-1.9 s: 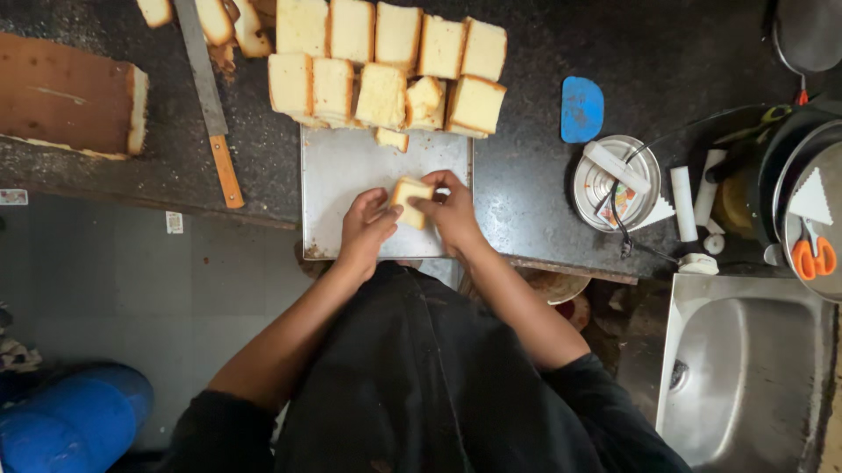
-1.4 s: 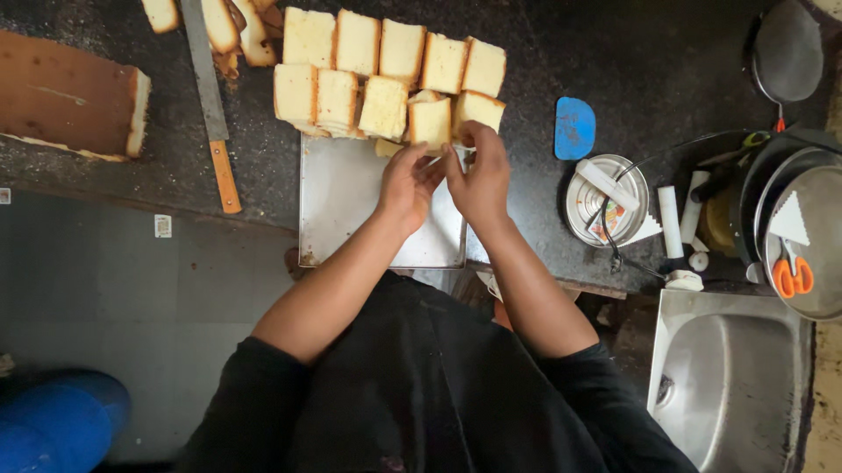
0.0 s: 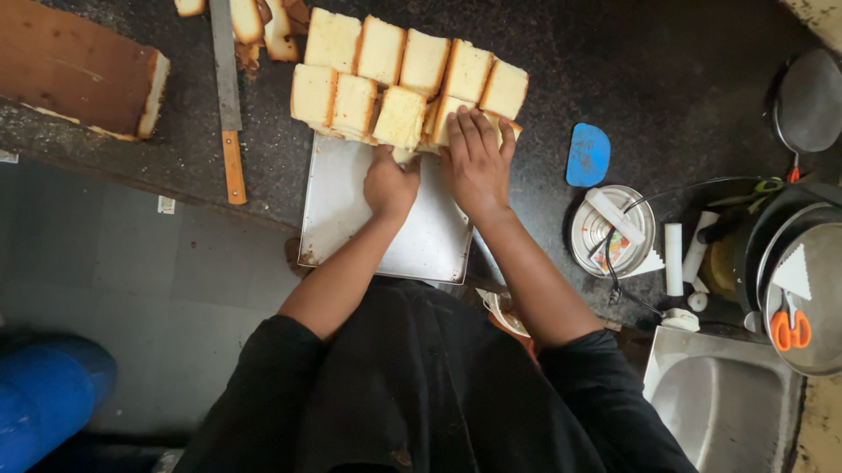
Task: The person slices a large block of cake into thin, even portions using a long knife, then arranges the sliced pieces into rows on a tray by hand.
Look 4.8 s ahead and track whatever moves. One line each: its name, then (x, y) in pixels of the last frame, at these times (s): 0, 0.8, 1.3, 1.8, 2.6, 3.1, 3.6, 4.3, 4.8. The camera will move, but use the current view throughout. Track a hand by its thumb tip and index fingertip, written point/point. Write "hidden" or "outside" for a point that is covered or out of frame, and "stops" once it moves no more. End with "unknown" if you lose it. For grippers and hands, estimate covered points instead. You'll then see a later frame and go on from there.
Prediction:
stack of yellow cake slices: (451, 121) (450, 112) (435, 115) (413, 130) (443, 118) (432, 164) stops
small cake scrap: (403, 154) (405, 142) (407, 129) stops
stack of yellow cake slices: hidden hidden hidden hidden hidden hidden hidden (64, 55) (61, 35)
left hand: (420, 158)/(394, 144) (428, 123)/(421, 85) (438, 163)/(444, 143) (405, 208)/(397, 197) (461, 177)/(467, 157) (461, 161)/(464, 155) (488, 158)/(487, 148) (490, 154)/(495, 146) (480, 143)/(487, 137)
right hand: (446, 149)/(454, 114) (450, 152)/(449, 120) (445, 151)/(440, 118) (441, 153)/(441, 122) (452, 149)/(456, 114) (488, 141)/(496, 132) (496, 185)/(510, 163) outside/(72, 4) (23, 43)/(86, 6)

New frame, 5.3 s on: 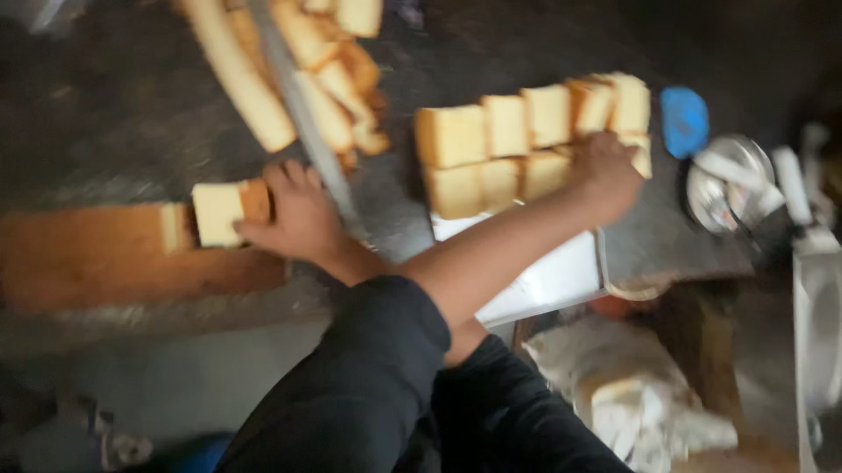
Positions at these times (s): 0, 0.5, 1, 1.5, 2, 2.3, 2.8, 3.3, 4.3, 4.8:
stack of yellow cake slices: (232, 212) (538, 260) (574, 265) (588, 234) (593, 229) (598, 224) (628, 231) (633, 231) (681, 225) (681, 225)
stack of yellow cake slices: hidden hidden hidden hidden hidden hidden (364, 351) (364, 351) (289, 337) (293, 319)
left hand: (620, 187)/(621, 175) (605, 206)/(603, 194) (600, 229)/(595, 219) (627, 231)/(617, 218) (599, 275)/(574, 258) (587, 238)/(567, 223) (603, 245)/(593, 227) (591, 212)/(585, 207) (294, 322)/(272, 309) (313, 315)/(266, 294)
right hand: (250, 230)/(273, 172) (553, 275)/(563, 244) (597, 285)/(574, 275) (622, 242)/(595, 234) (611, 238)/(614, 216) (631, 233)/(621, 210) (639, 272)/(671, 247) (641, 272)/(662, 238) (354, 295)/(353, 264) (344, 278)/(348, 246)

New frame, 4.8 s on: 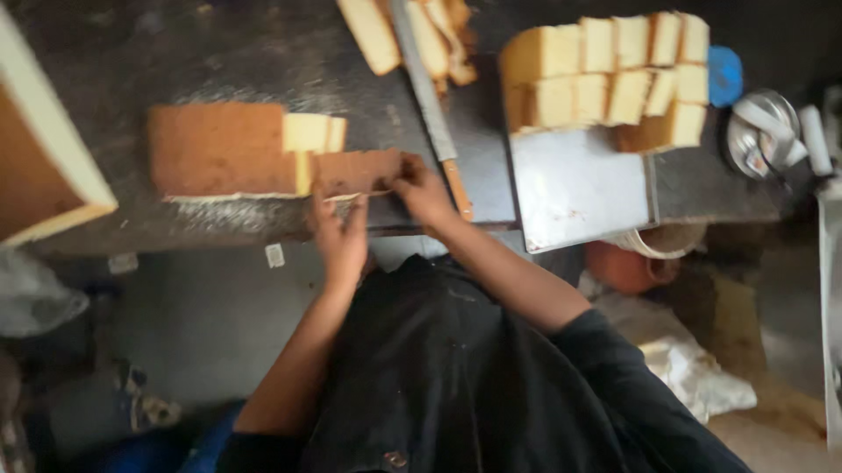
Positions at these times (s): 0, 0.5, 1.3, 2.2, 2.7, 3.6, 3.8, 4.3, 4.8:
stack of yellow cake slices: (358, 172) (562, 183) (719, 122) (737, 118) (712, 141) stops
long stack of brown-crusted cake slices: (224, 173) (224, 173) hidden hidden hidden (330, 189) (410, 199) (605, 174) (604, 161)
left hand: (365, 202)/(325, 182) (515, 216)/(534, 199) (667, 138)/(651, 133) (670, 135)/(630, 123) (635, 178)/(597, 177) (282, 198)/(271, 200) (362, 217)/(357, 218) (537, 184)/(539, 183) (561, 173)/(564, 178)
right hand: (389, 182)/(391, 158) (542, 202)/(536, 188) (641, 165)/(627, 156) (704, 126)/(721, 94) (713, 143)/(730, 116) (392, 201)/(384, 188) (453, 200)/(455, 180) (613, 196)/(662, 174) (611, 184)/(643, 159)

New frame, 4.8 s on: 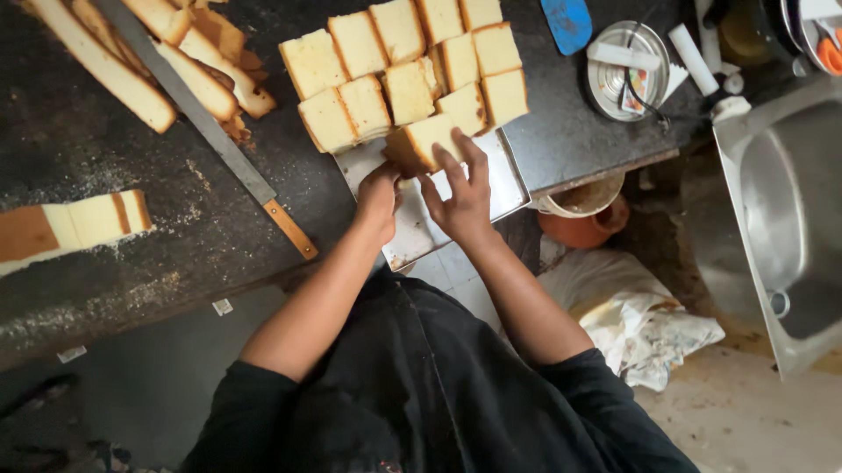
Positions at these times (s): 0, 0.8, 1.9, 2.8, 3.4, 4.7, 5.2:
long stack of brown-crusted cake slices: (424, 145) (439, 143) (432, 150) (441, 153) (431, 143) (424, 131) (424, 131)
short stack of yellow cake slices: hidden hidden (458, 215) (398, 170) (394, 171) (377, 155) (377, 155)
stack of yellow cake slices: (46, 229) (46, 229) (46, 229) (46, 229) (46, 229) (41, 261) (17, 243)
left hand: (398, 164)/(404, 167) (412, 158)/(419, 153) (413, 160)/(418, 175) (396, 185)/(378, 174) (400, 192)/(398, 180) (92, 259)/(70, 246) (70, 253)/(53, 234)
right hand: (425, 175)/(438, 143) (432, 173)/(453, 145) (452, 227)/(472, 204) (412, 198)/(407, 167) (437, 175)/(426, 151) (158, 198)/(179, 201) (138, 206)/(178, 156)

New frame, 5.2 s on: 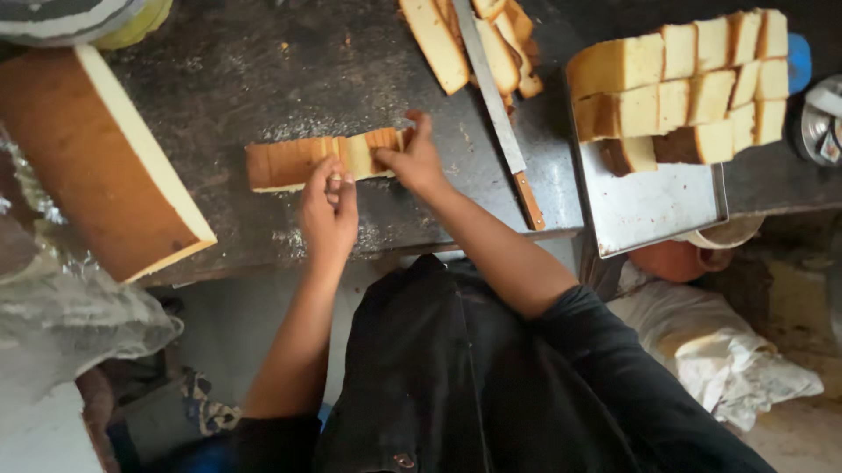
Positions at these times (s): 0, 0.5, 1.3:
stack of yellow cake slices: (372, 152) (565, 171) (657, 135)
left hand: (347, 178)/(334, 159) (519, 177)/(516, 163) (604, 142)/(582, 135)
right hand: (380, 153)/(414, 116) (545, 180)/(545, 155) (649, 169)/(700, 134)

